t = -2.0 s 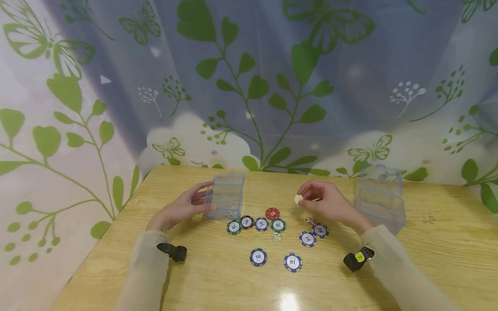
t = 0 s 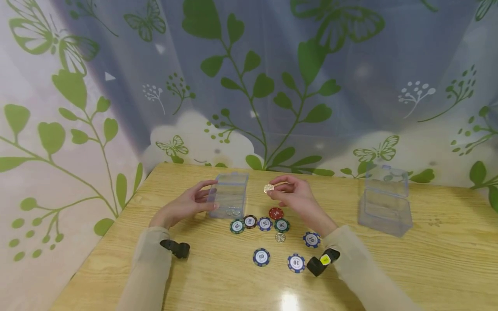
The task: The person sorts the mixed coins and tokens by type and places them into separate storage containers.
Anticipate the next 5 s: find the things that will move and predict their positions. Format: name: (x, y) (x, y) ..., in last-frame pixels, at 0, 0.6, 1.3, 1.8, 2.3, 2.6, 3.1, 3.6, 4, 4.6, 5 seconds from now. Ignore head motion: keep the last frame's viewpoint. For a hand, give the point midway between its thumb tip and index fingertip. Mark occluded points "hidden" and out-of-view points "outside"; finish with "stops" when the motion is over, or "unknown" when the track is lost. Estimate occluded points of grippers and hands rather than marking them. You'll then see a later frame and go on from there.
silver coin: (268, 189) (256, 192) (243, 195) (235, 197) (234, 198) (234, 199) (233, 202) (227, 213) stops
right hand: (269, 187) (256, 190) (244, 192) (236, 194) (235, 195) (235, 195) (236, 196) (236, 196) (234, 206) (240, 209) (252, 213)

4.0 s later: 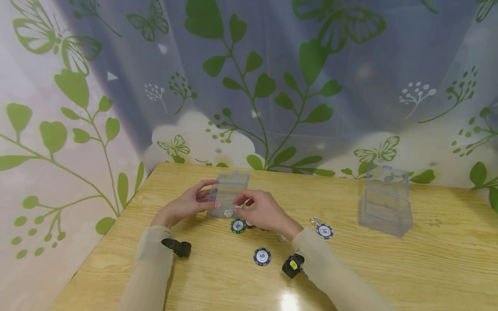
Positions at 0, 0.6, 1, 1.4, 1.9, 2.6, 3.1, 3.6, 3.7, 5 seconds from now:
right hand: (235, 205) (241, 209) (253, 212) (267, 212) (286, 209) (298, 208) (307, 212) (311, 217) (310, 218) (311, 214)

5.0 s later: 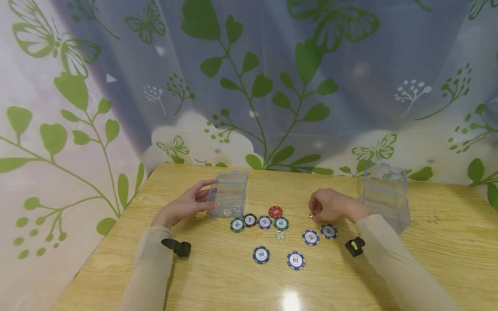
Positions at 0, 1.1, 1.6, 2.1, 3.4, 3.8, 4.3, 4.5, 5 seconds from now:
silver coin: (312, 215) (312, 216) (312, 215) (311, 215) (311, 212) (310, 212) (308, 208) (307, 208) (303, 205)
right hand: (310, 213) (311, 215) (308, 213) (308, 213) (308, 211) (307, 210) (305, 206) (304, 205) (301, 202)

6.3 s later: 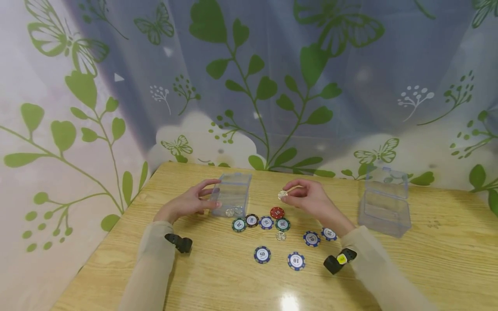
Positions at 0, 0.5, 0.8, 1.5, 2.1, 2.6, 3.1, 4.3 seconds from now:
silver coin: (282, 195) (270, 191) (264, 192) (254, 193) (247, 195) (241, 196) (239, 197) hidden
right hand: (281, 193) (271, 190) (264, 190) (254, 191) (248, 192) (243, 193) stops

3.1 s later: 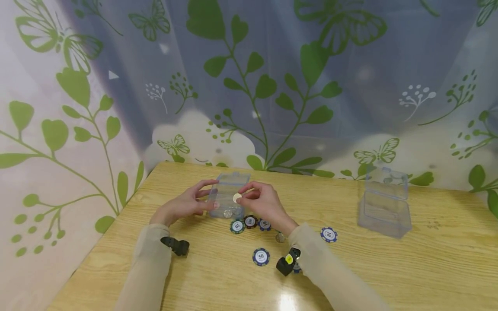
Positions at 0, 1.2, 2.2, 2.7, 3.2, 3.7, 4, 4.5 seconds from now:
right hand: (238, 195) (239, 196) (241, 206) (253, 209) (264, 213) (273, 225) (278, 234) (278, 234)

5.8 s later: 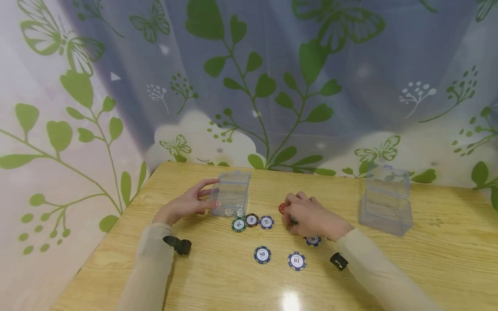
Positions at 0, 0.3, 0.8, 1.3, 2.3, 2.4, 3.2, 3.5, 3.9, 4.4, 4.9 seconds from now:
silver coin: hidden hidden hidden (281, 238) (279, 235) (279, 236) (278, 226) (276, 221) (273, 215) (265, 210) (258, 207)
right hand: (286, 229) (282, 233) (281, 231) (281, 235) (282, 233) (282, 232) (281, 221) (280, 218) (276, 213) (270, 209) (262, 207)

